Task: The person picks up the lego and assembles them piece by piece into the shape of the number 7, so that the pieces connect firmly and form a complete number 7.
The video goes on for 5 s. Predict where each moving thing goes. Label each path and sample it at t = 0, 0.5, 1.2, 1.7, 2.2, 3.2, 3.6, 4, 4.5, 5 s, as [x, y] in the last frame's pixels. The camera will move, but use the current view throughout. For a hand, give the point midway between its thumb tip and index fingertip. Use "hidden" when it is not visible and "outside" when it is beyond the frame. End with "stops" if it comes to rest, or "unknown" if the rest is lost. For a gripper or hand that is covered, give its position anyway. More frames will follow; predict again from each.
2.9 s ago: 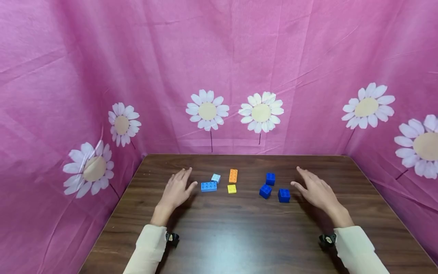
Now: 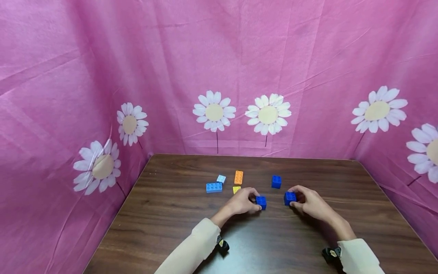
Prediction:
dark blue square lego brick: [261, 202] [251, 208] [251, 210] [251, 210] [254, 211] [254, 211] [254, 210] [253, 211] stops
dark blue square lego brick: [290, 199] [290, 198] [290, 199] [289, 199] [283, 195] [265, 194] [260, 195] [255, 197] [253, 202] [254, 203]
left hand: [266, 207] [256, 212] stops
right hand: [295, 201] [295, 201] [294, 202] [293, 200] [286, 196] [268, 196] [263, 198] [258, 200] [257, 206] [257, 207]

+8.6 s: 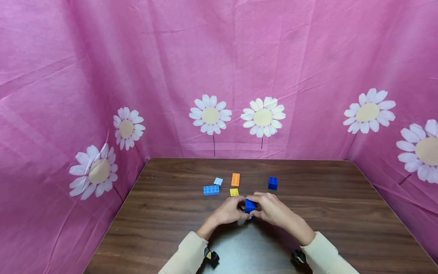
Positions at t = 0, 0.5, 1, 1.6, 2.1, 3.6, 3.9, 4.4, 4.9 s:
right hand: [252, 208] [253, 208] [254, 209] [264, 200] [275, 182] stops

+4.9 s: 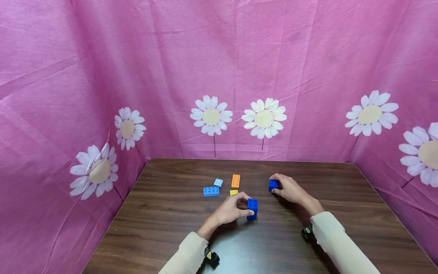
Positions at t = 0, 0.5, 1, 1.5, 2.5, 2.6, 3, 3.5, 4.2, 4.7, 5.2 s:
dark blue square lego brick: [274, 185] [273, 185] [272, 184] [272, 181] [268, 181] [267, 181] [263, 183] [259, 186] [256, 192] [255, 196] [254, 198]
right hand: [276, 186] [277, 186] [276, 184] [275, 182] [270, 182] [269, 183] [265, 184] [261, 188] [258, 195] [257, 199] [256, 201]

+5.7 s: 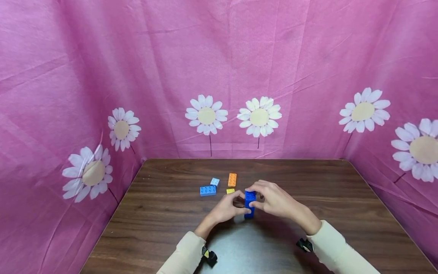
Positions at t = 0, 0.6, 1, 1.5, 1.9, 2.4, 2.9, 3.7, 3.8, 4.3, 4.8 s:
left hand: [254, 208] [255, 209] [255, 209] [255, 209] [255, 209] [255, 209] [256, 208] [254, 208] [251, 204] [241, 181] [236, 174]

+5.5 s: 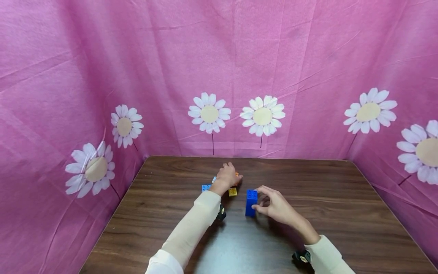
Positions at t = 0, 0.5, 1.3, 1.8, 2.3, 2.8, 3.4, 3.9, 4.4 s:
dark blue square lego brick: [250, 212] [251, 213] [251, 213] [251, 212] [251, 208] [252, 205] [253, 202] stops
dark blue square lego brick: [251, 205] [251, 206] [251, 206] [251, 205] [252, 202] [253, 198] [253, 195] stops
dark blue square lego brick: [252, 196] [252, 197] [252, 197] [252, 196] [253, 192] [254, 189] stops
orange rectangular lego brick: [237, 176] [238, 177] [238, 177] [235, 172] [235, 169] [235, 168] [238, 168] [247, 172] [251, 177]
left hand: [240, 172] [241, 176] [242, 179] [240, 175] [240, 172] [242, 170] [247, 170] [256, 174] [261, 179]
right hand: [257, 204] [257, 205] [257, 204] [257, 202] [257, 198] [259, 195] [259, 191] stops

